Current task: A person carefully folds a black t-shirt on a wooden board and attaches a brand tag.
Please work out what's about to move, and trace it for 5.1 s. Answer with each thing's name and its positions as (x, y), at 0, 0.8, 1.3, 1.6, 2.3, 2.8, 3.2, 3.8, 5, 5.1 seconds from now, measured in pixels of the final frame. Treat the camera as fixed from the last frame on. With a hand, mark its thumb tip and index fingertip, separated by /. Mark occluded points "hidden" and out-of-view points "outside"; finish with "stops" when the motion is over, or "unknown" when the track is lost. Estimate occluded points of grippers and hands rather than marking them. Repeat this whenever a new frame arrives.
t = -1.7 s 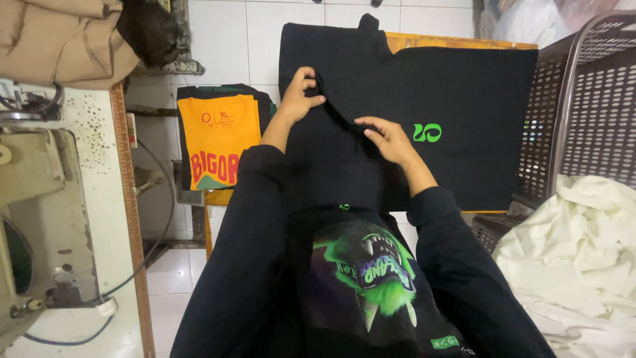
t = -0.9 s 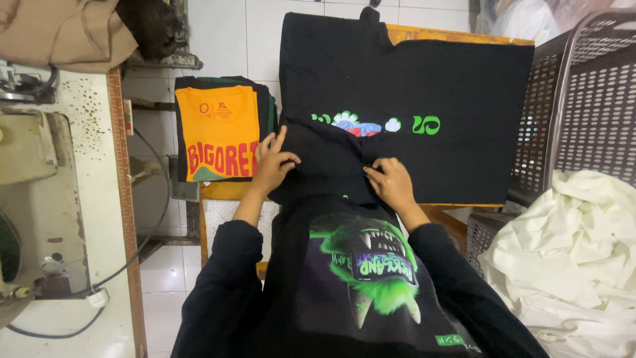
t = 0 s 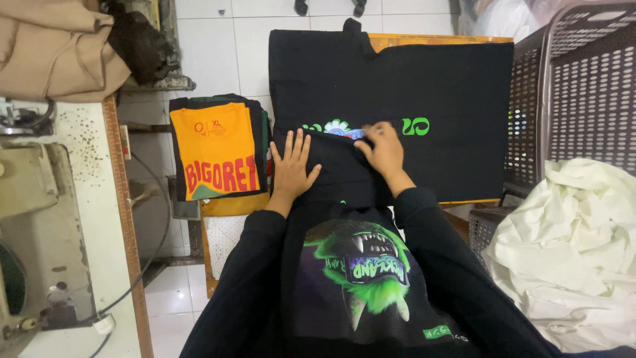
black t-shirt with green print: (390, 119) (386, 120) (386, 120) (386, 120) (381, 125) (373, 121) (376, 118) (383, 115) stops
left hand: (320, 165)/(309, 136) (318, 172)/(310, 144) (311, 190)/(310, 165) (313, 190)/(312, 166) (310, 183)/(302, 160) (323, 183)/(308, 164) (318, 187)/(300, 170) (335, 148)/(332, 129) (296, 44)/(290, 21) (292, 34)/(288, 30)
right hand: (362, 138)/(370, 128) (343, 158)/(349, 132) (352, 161)/(355, 135) (407, 171)/(421, 154) (487, 178)/(503, 166) (485, 167)/(492, 157) (488, 161)/(492, 153) (463, 132)/(477, 112) (463, 67)/(471, 51) (463, 65)/(475, 51)

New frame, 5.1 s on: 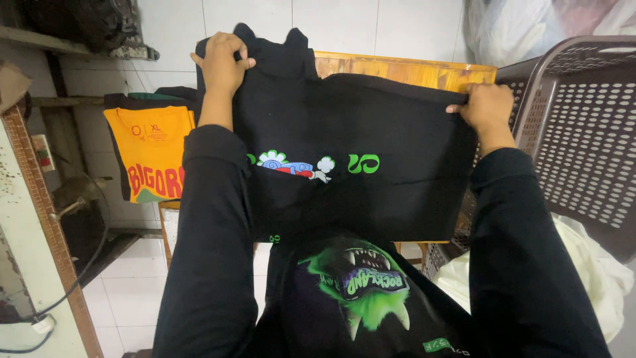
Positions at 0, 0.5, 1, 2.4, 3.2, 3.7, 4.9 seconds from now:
black t-shirt with green print: (348, 157) (342, 148) (339, 159) (339, 194) (335, 195) (335, 193) (334, 156)
left hand: (249, 59)/(241, 58) (200, 49)/(196, 39) (185, 92)/(173, 97) (196, 230)/(193, 229) (187, 263)/(195, 282) (203, 189)/(196, 181) (263, 183)/(262, 165)
right hand: (452, 110)/(469, 95) (490, 92)/(485, 76) (522, 115)/(512, 101) (486, 203)/(477, 178) (442, 173)/(464, 153) (453, 152)/(453, 131) (424, 190)/(427, 166)

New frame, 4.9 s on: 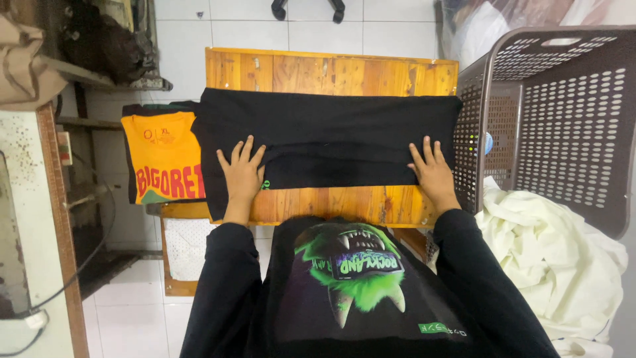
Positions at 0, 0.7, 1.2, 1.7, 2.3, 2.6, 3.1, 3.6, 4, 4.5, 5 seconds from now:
black t-shirt with green print: (328, 141) (327, 145) (330, 163) (329, 178) (343, 168) (340, 172) (344, 168) (336, 159) (350, 156) (354, 157) (369, 155)
left hand: (265, 166)/(265, 149) (270, 186)/(256, 191) (281, 197)/(268, 169) (281, 157)/(280, 139) (300, 152)/(297, 129) (314, 149)/(305, 132) (362, 147)/(364, 129) (421, 127)/(422, 116) (429, 117)/(421, 118) (456, 118)/(454, 114) (470, 118)/(468, 114)
right hand: (412, 167)/(411, 144) (439, 174)/(452, 153) (405, 188)/(418, 169) (430, 142)/(436, 129) (439, 124)/(454, 108) (410, 156)/(430, 136) (428, 131)/(431, 118) (448, 119)/(450, 116) (471, 113)/(477, 102) (465, 160)/(474, 158) (493, 161)/(482, 165)

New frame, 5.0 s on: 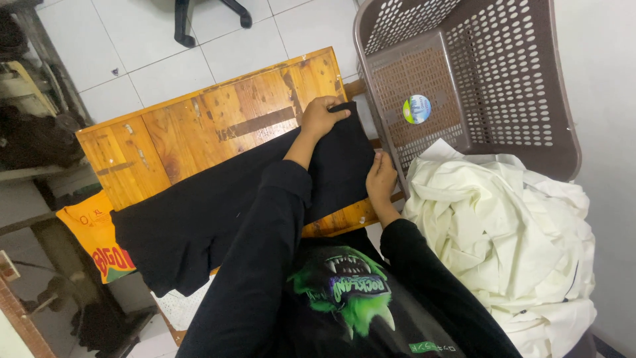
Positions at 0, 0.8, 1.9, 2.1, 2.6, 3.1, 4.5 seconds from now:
black t-shirt with green print: (243, 197) (243, 191) (236, 208) (233, 204) (230, 220) (226, 220) (229, 206)
left hand: (346, 113)/(343, 108) (346, 109)/(348, 96) (191, 211)/(173, 199) (190, 208)/(169, 196) (213, 220)/(193, 203) (139, 220)/(114, 209) (179, 278)/(153, 296)
right hand: (380, 153)/(374, 159) (376, 159)/(378, 157) (285, 166)/(285, 132) (279, 169)/(286, 132) (289, 198)/(294, 173) (270, 191)/(275, 167) (302, 195)/(305, 177)

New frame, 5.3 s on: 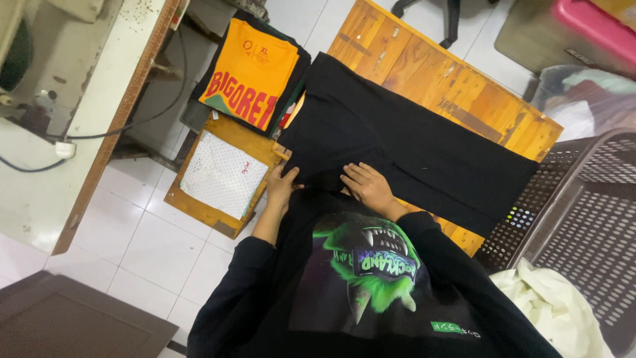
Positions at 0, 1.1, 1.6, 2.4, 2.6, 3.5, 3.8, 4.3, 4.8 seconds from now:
black t-shirt with green print: (402, 149) (406, 138) (414, 136) (408, 137) (407, 140) (413, 132) (413, 132) (413, 132) (415, 137)
left hand: (297, 167)/(294, 168) (299, 158)/(309, 152) (346, 68)/(349, 69) (314, 107)/(312, 85) (320, 102)/(311, 84) (340, 99)/(343, 75) (322, 99)/(315, 76) (289, 127)/(282, 125) (317, 112)/(315, 94)
right hand: (346, 184)/(342, 176) (361, 177)/(361, 171) (414, 116)/(402, 121) (401, 135)/(416, 128) (396, 134)/(415, 129) (370, 128)/(382, 109) (374, 133)/(388, 115) (377, 135)/(391, 116) (377, 130)/(400, 109)

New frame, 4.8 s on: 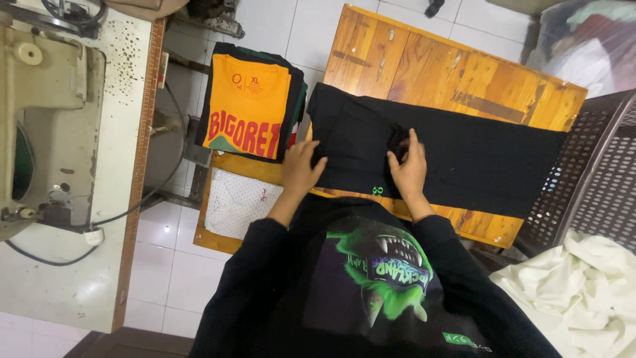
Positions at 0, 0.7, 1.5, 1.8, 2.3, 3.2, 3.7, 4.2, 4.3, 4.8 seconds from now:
left hand: (324, 159)/(317, 141) (327, 167)/(325, 168) (300, 129)/(293, 116) (315, 106)/(312, 95) (313, 97)/(312, 93) (305, 85)/(307, 90) (334, 79)/(325, 72) (367, 106)/(362, 79) (368, 107)/(364, 79) (350, 160)/(351, 141)
right hand: (388, 156)/(407, 132) (384, 204)/(377, 198) (358, 189)/(353, 172) (355, 188)/(346, 181) (343, 193)/(340, 185) (434, 159)/(445, 138) (475, 157)/(490, 142) (515, 147)/(535, 135) (516, 148)/(537, 136) (383, 174)/(390, 151)

